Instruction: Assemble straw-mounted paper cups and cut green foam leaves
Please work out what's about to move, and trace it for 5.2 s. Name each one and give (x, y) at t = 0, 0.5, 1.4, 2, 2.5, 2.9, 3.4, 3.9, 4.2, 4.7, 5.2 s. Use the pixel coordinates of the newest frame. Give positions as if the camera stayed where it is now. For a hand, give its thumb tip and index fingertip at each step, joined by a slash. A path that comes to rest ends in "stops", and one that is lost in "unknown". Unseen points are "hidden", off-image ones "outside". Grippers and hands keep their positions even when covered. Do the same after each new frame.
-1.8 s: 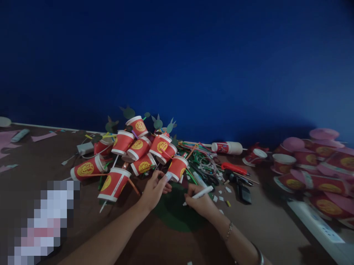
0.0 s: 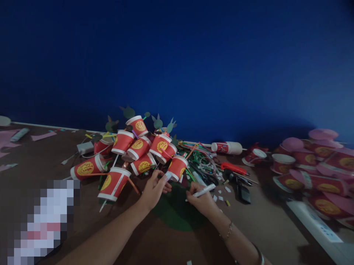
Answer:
white marker pen: (201, 193) (200, 191) (202, 190) (201, 190) (200, 191) (201, 190) (202, 189) (201, 192) (201, 192) (213, 192) (222, 196)
small white tape roll: (166, 178) (166, 178) (166, 177) (166, 177) (167, 178) (166, 178) (166, 177) (166, 177) (166, 178) (172, 183) (163, 175)
left hand: (167, 174)/(165, 177) (167, 174)/(165, 177) (168, 174)/(166, 177) (167, 174)/(166, 177) (167, 174)/(166, 177) (167, 175)/(165, 177) (167, 175)/(165, 177) (167, 174)/(166, 177) (167, 175)/(165, 177) (175, 190)/(171, 178) (165, 180)/(160, 168)
right hand: (187, 192)/(193, 196) (185, 189)/(191, 194) (187, 190)/(193, 194) (186, 188)/(192, 194) (185, 189)/(192, 195) (185, 187)/(192, 193) (187, 187)/(193, 192) (187, 193)/(193, 197) (186, 191)/(192, 195) (193, 182)/(196, 187) (205, 178)/(205, 188)

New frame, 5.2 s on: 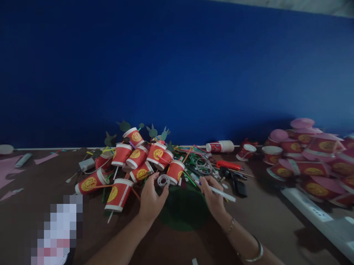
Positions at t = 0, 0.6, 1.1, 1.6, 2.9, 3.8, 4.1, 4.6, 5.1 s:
white marker pen: (217, 192) (222, 195) (197, 200) (221, 192) (198, 186) (200, 184) (201, 186) (197, 185) (197, 184)
left hand: (165, 185)/(159, 174) (163, 189)/(164, 178) (179, 212)/(186, 205) (172, 212)/(177, 202) (167, 219)/(176, 207) stops
right hand: (201, 178)/(203, 187) (210, 176)/(208, 177) (188, 192)/(182, 188) (212, 176)/(203, 174) (188, 185)/(195, 190) (188, 182)/(195, 187) (186, 182)/(191, 186) (184, 184)/(190, 190) (187, 187)/(193, 190)

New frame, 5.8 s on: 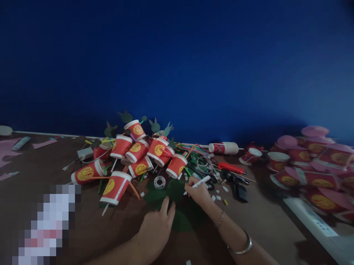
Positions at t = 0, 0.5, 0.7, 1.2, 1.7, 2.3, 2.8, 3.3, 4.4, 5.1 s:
white marker pen: (197, 184) (196, 185) (196, 184) (196, 185) (208, 181) (193, 189) stops
right hand: (186, 185)/(191, 189) (184, 184)/(189, 189) (183, 183)/(189, 189) (185, 184)/(190, 189) (194, 174)/(198, 183) (179, 187)/(186, 192) (179, 188)/(186, 193) stops

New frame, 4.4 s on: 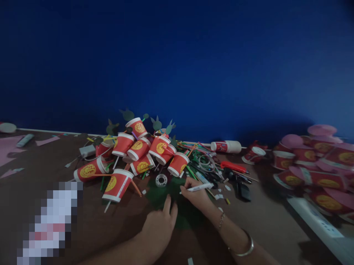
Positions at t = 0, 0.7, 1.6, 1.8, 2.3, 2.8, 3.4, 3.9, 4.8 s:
white marker pen: (196, 188) (195, 189) (194, 189) (194, 189) (195, 189) (194, 189) (193, 188) (203, 184) (190, 191)
right hand: (182, 187)/(188, 191) (181, 188)/(187, 192) (182, 190)/(188, 194) (182, 189)/(188, 193) (181, 188)/(187, 192) (181, 189)/(187, 193) (180, 188)/(186, 193) (189, 177)/(193, 185) (177, 188)/(182, 193)

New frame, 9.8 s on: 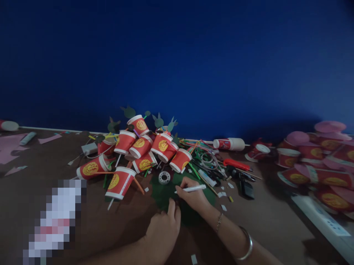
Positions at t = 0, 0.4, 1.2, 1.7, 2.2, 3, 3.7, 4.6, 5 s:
white marker pen: (191, 189) (192, 189) (192, 189) (200, 196) (197, 177) (186, 185) stops
right hand: (177, 187)/(183, 192) (179, 188)/(184, 193) (180, 187)/(185, 192) (181, 181)/(177, 185) (187, 166)/(177, 169) (173, 181)/(178, 187) (172, 185)/(177, 190) (173, 184)/(178, 189) (176, 185)/(180, 189)

